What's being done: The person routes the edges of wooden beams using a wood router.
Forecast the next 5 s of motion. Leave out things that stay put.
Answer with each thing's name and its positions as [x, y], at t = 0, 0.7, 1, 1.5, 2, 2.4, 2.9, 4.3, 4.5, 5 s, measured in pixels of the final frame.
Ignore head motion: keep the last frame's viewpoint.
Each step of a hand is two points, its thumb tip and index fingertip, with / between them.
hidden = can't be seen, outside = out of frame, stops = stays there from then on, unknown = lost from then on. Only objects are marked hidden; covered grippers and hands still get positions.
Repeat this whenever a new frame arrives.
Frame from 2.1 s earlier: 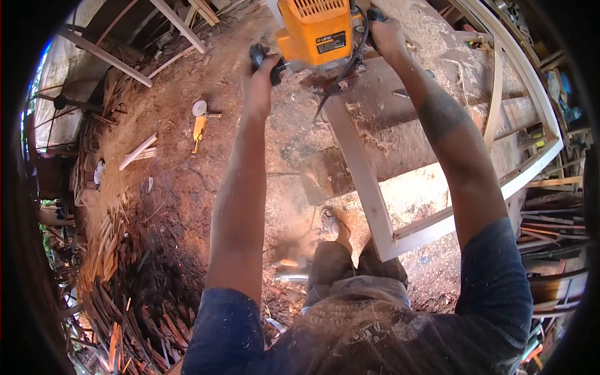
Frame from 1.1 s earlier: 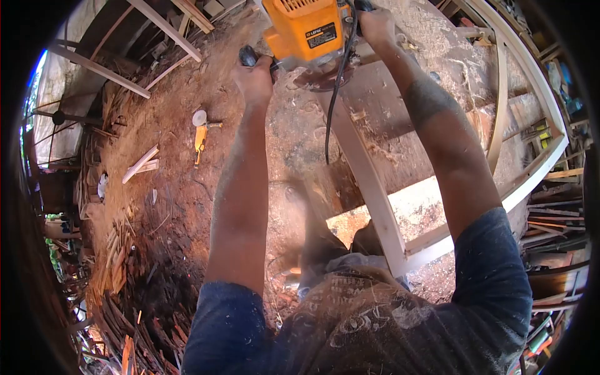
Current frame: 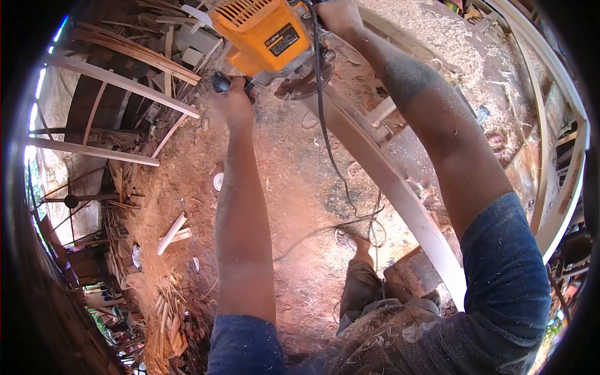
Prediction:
orange wood router: [266, 37] [248, 20] [243, 16] [229, 11] [215, 8] [208, 7] [204, 4] [189, 1] outside outside
left hand: [240, 75]/[237, 79] [220, 51]/[218, 54] [217, 46]/[215, 50] [208, 39]/[205, 40] [198, 30]/[195, 31] [194, 27]/[192, 28] [191, 24]/[190, 25] [179, 15]/[177, 16] [177, 13]/[176, 14] [172, 11]/[171, 11]
right hand: [310, 1]/outside outside outside outside outside outside outside outside outside outside

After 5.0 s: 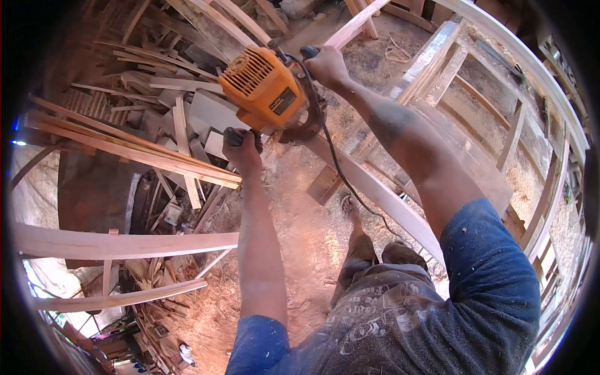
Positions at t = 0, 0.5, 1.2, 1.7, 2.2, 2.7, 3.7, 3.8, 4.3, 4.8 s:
orange wood router: [268, 91] [238, 75] [221, 67] [210, 76] [223, 133] [211, 220] [200, 43] [210, 31] outside outside
left hand: [247, 130]/[245, 133] [223, 110]/[220, 112] [208, 98]/[206, 101] [201, 102]/[196, 105] [205, 126]/[199, 119] [169, 176]/[162, 168] [192, 39]/[194, 34] [202, 26]/[205, 21] outside outside
right hand: [302, 61]/[305, 55] [266, 50]/[269, 46] [244, 43]/[248, 39] [233, 48]/[237, 42] [255, 132]/[262, 104] [257, 234]/[280, 226] [274, 195]/[271, 197] [268, 190]/[264, 191] [269, 120]/[267, 121] [327, 65]/[325, 67]

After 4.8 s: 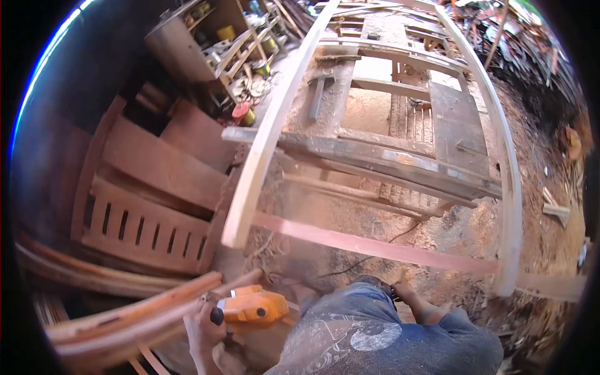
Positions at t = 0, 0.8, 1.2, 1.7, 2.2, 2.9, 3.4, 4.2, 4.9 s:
orange wood router: [249, 308] [165, 185] [167, 124] [189, 71] [222, 38] [274, 9] outside outside outside
left hand: [218, 319]/[216, 300] [151, 181]/[149, 177] [158, 121]/[157, 118] [181, 67]/[182, 64] [215, 29]/[218, 26] [270, 0]/outside outside outside outside
right hand: [389, 287]/[389, 290] [270, 287]/[267, 289] [251, 209]/[254, 214] [252, 163]/[265, 169] [258, 120]/[267, 122] [257, 90]/[259, 94] [256, 74]/[256, 78] outside outside

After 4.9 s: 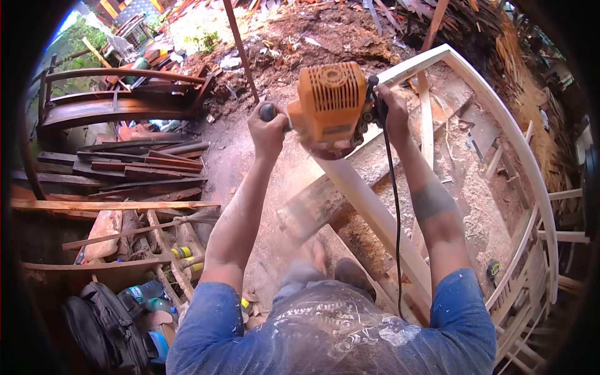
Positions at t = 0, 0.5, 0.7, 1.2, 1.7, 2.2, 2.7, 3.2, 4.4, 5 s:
orange wood router: [330, 105] [320, 112] [317, 116] [317, 124] [323, 132] [340, 145] [376, 182] [408, 214] [463, 305] [480, 334]
left hand: [282, 115]/[281, 113] [278, 109]/[279, 110] [275, 113]/[275, 115] [274, 116]/[273, 125] [278, 122]/[278, 130] [294, 144]/[294, 148] [332, 181]/[332, 184] [372, 225]/[371, 228] [442, 312]/[439, 314] [461, 346]/[458, 349]
right hand: [382, 85]/[375, 100] [365, 83]/[359, 91] [356, 83]/[355, 93] [352, 84]/[353, 87] [357, 87]/[357, 89] [377, 103]/[374, 102] [418, 148]/[415, 150] [446, 182]/[442, 182] [491, 287]/[492, 287] [502, 317]/[501, 317]

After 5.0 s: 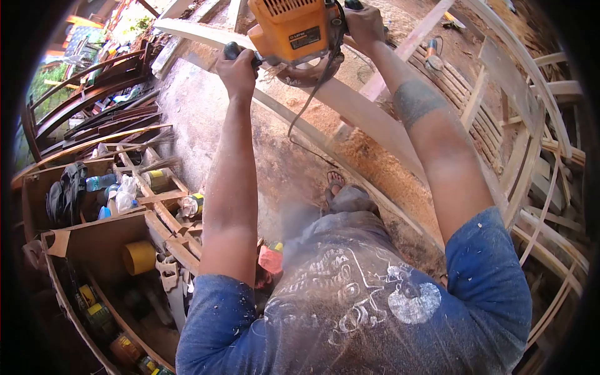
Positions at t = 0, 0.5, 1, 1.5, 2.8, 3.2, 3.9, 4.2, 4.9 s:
orange wood router: [295, 34] [379, 73] [471, 159] [500, 211] [535, 283] [536, 302] [533, 328] [497, 340] [334, 189]
left hand: [250, 50]/[248, 56] [332, 88]/[328, 95] [434, 160]/[430, 163] [482, 217]/[479, 216] [524, 296]/[523, 295] [529, 310]/[530, 305] [514, 341]/[516, 340] [461, 366]/[458, 370] [245, 224]/[231, 218]
right hand: [343, 12]/[346, 17] [424, 60]/[427, 64] [506, 144]/[500, 148] [529, 197]/[524, 198] [541, 274]/[542, 271] [542, 293]/[544, 287] [543, 301]/[544, 294] [531, 303]/[530, 293] [406, 126]/[404, 121]

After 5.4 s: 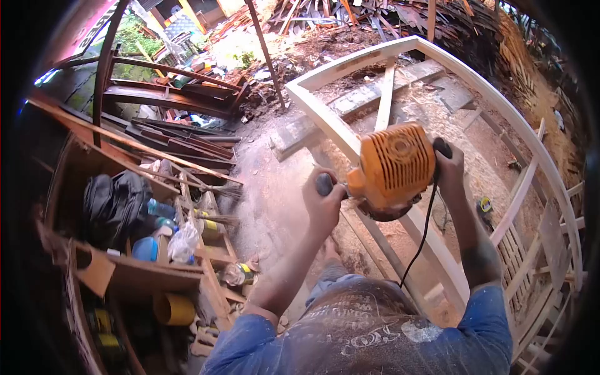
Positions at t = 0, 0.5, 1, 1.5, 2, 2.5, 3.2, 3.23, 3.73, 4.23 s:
orange wood router: [394, 171] [305, 68] [297, 66] [291, 68] [293, 69] [297, 72] [306, 79] [307, 80] [320, 91] [335, 104]
left hand: [340, 186]/[335, 182] [279, 80]/[278, 79] [274, 73]/[274, 74] [271, 75]/[271, 76] [271, 77]/[272, 78] [274, 81]/[274, 81] [283, 88]/[283, 87] [284, 88]/[284, 87] [294, 98]/[294, 98] [307, 109]/[306, 110]
right hand: [431, 148]/[430, 151] [332, 58]/[332, 62] [319, 55]/[322, 62] [314, 56]/[316, 60] [315, 58]/[317, 61] [319, 59]/[321, 62] [327, 62]/[328, 65] [328, 62]/[328, 65] [344, 73]/[345, 76] [360, 84]/[363, 86]

